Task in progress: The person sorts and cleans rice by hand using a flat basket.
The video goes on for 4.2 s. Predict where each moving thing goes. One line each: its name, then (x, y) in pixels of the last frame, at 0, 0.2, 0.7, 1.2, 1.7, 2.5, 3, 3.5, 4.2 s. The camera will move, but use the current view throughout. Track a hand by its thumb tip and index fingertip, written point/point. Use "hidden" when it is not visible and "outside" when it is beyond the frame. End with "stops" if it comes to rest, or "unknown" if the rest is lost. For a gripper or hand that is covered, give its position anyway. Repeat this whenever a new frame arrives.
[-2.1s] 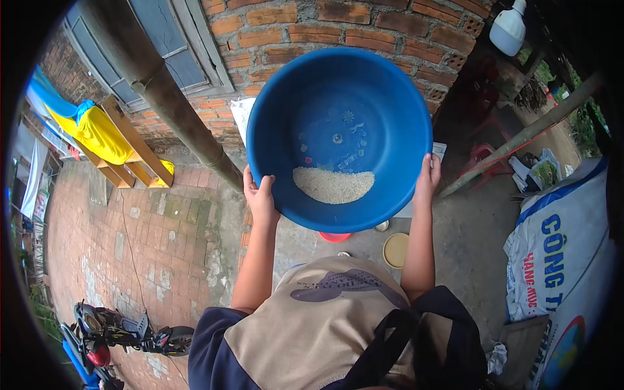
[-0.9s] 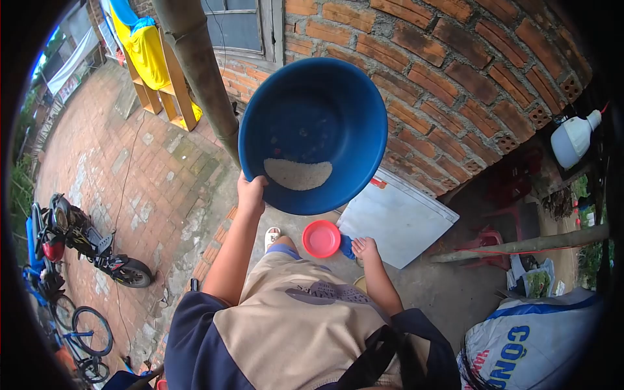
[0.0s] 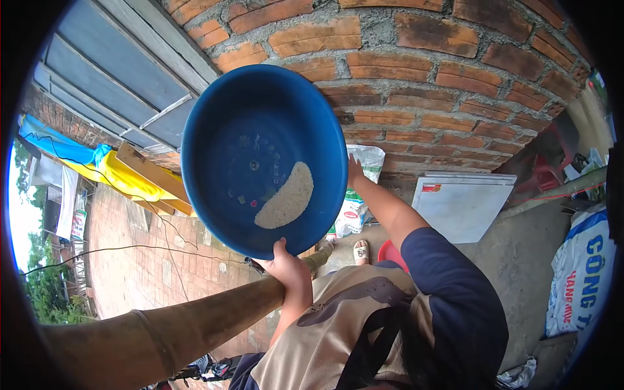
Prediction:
large blue plastic basin: (263, 162) (270, 166) (306, 151) (336, 129) (310, 160) (314, 164) (331, 169) (352, 187) (308, 169)
white and green woven sack: (358, 190) (363, 185) (366, 209) (376, 218) (358, 225) (350, 225) (358, 217) (355, 232) (367, 214)
left hand: (281, 241)/(257, 234) (283, 242)/(261, 233) (284, 235)/(269, 224) (296, 211)/(284, 200) (283, 234)/(264, 218) (285, 247)/(264, 229) (296, 239)/(282, 222) (309, 237)/(305, 226) (296, 247)/(283, 240)
right hand: (333, 174)/(337, 161) (345, 180)/(350, 175) (377, 223)/(379, 223) (392, 227)/(384, 226) (371, 250)/(353, 242) (369, 180)/(369, 186) (381, 174)/(376, 176) (386, 170)/(381, 171) (402, 179)/(398, 175)

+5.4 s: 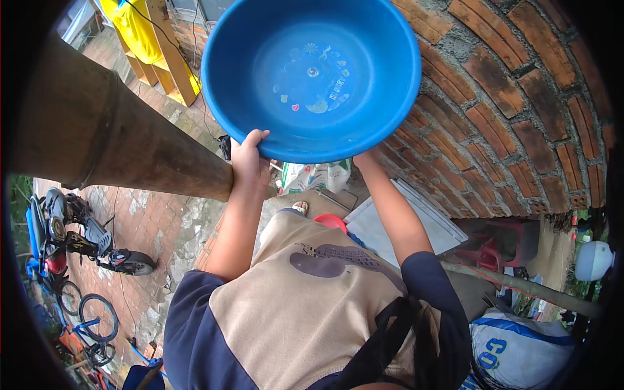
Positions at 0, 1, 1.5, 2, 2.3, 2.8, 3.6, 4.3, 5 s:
large blue plastic basin: (311, 72) (392, 163) (436, 264) (429, 316) (406, 354) (351, 387) outside outside outside
white and green woven sack: (314, 176) (319, 153) (322, 141) stops
left hand: (266, 133)/(255, 116) (315, 161)/(314, 148) (369, 227)/(366, 216) (387, 266)/(387, 254) (380, 297)/(378, 282) (327, 322)/(334, 313) (297, 344)/(301, 333) (325, 360)/(328, 353) (330, 357)/(333, 349)
right hand: (349, 130)/(346, 129) (444, 195)/(437, 193) (457, 281)/(452, 283) (437, 331)/(434, 328) (408, 369)/(405, 364) outside outside outside outside

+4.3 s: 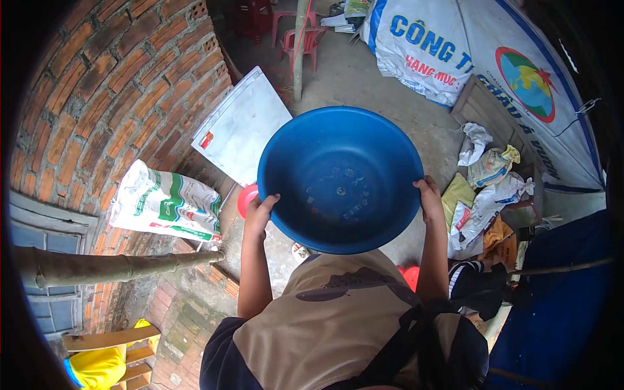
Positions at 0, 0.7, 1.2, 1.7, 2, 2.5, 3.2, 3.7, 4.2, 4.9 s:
large blue plastic basin: (340, 180) (326, 164) (354, 153) (340, 176) (327, 196) (328, 215) (323, 216) (303, 211) stops
left hand: (276, 196)/(278, 195) (279, 192)/(276, 190) (351, 183)/(341, 185) (324, 215)/(320, 213) (303, 228)/(299, 228) (317, 236)/(313, 238) (326, 229)/(318, 239) (317, 232)/(310, 243) (308, 178)/(297, 171) (319, 175)/(312, 166)
right hand: (417, 182)/(415, 181) (401, 145)/(397, 144) (409, 115)/(407, 115) (391, 131)/(386, 131) (370, 156)/(368, 145) (346, 195)/(342, 192) (346, 198)/(349, 195) (337, 189)/(338, 187) (319, 177)/(315, 165) (323, 183)/(323, 170)

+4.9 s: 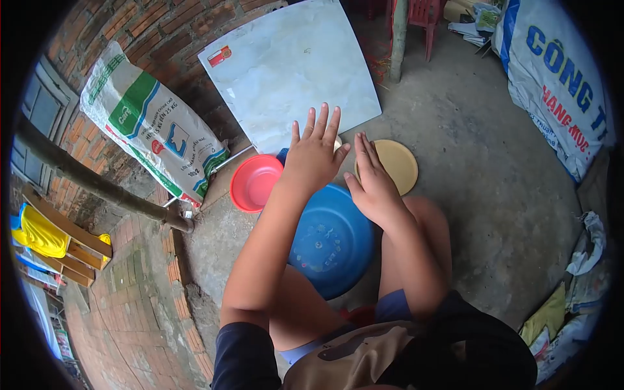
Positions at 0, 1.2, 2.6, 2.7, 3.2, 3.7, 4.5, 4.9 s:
large blue plastic basin: (327, 241) (329, 215) (331, 218) (331, 218) (336, 229) (324, 228) stops
left hand: (346, 146)/(336, 109) (286, 172)/(269, 135) (305, 214)/(315, 185) (301, 216)/(308, 186) unknown
right hand: (349, 173)/(361, 136) (371, 200)/(378, 184) (337, 265)/(345, 241) (335, 263)/(344, 240) (340, 267)/(346, 244) (321, 176)/(319, 166) (297, 174)/(284, 152) (331, 181)/(325, 162)

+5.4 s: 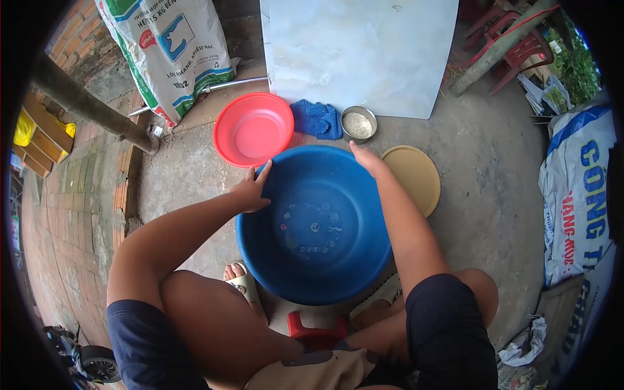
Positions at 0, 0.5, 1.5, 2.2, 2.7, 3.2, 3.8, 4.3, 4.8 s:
large blue plastic basin: (315, 224) (318, 228) (320, 240) (205, 209) (164, 185) (172, 184) stops
small pink plastic basin: (253, 130) (253, 130) (253, 130) (253, 130) (253, 130) (253, 130) (249, 126) (285, 155) (318, 178)
small steel cup: (358, 124) (358, 124) (358, 124) (358, 124) (359, 124) (354, 132) (345, 142) (353, 150) (379, 136)
left hand: (267, 202)/(273, 164) (259, 199)/(256, 183) (267, 218)/(261, 209) (139, 208)/(138, 208) (141, 237)/(137, 254) (262, 219)/(271, 199) (247, 173)/(243, 146) (300, 203)/(296, 187) (280, 218)/(282, 202)
right hand: (351, 141)/(356, 151) (363, 137)/(356, 147) (357, 136)/(349, 140) (358, 137)/(350, 143) (359, 135)/(349, 139) (354, 145)/(353, 148) (343, 156)/(333, 163) (354, 165)/(347, 170) (378, 152)/(369, 158)

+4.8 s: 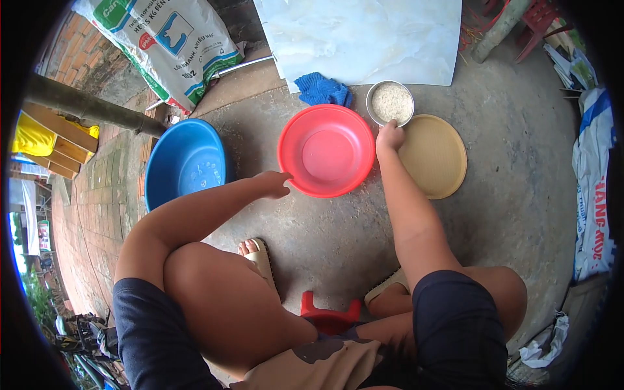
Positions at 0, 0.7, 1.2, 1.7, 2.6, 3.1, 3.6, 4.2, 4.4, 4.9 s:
small pink plastic basin: (327, 151) (316, 159) (316, 165) (314, 163) (320, 163) (320, 170) (305, 166) (275, 180) (254, 149) (243, 153)
small steel cup: (390, 103) (325, 151) (306, 130) (381, 112) (364, 107) (364, 107) (364, 107) (364, 107) (364, 107) hidden
flat round woven basket: (431, 156) (431, 156) (431, 156) (431, 156) (431, 156) (431, 156) (431, 156) (414, 167) (362, 192) (313, 223)
left hand: (287, 194)/(291, 178) (292, 201)/(295, 184) (289, 205)/(295, 187) (288, 204)/(292, 186) (283, 168)/(285, 168) (288, 173)/(289, 172) (276, 173)/(279, 174) (257, 195)/(262, 189) (245, 172)/(248, 166) (231, 173)/(234, 158)
right hand: (393, 121)/(384, 128) (338, 139)/(342, 135) (328, 127)/(332, 113) (388, 125)/(389, 128) (363, 145)/(365, 143) (371, 151)/(375, 145) (366, 128)/(361, 129) (380, 179)/(391, 174) (333, 199)/(337, 192) (348, 99)/(354, 100)

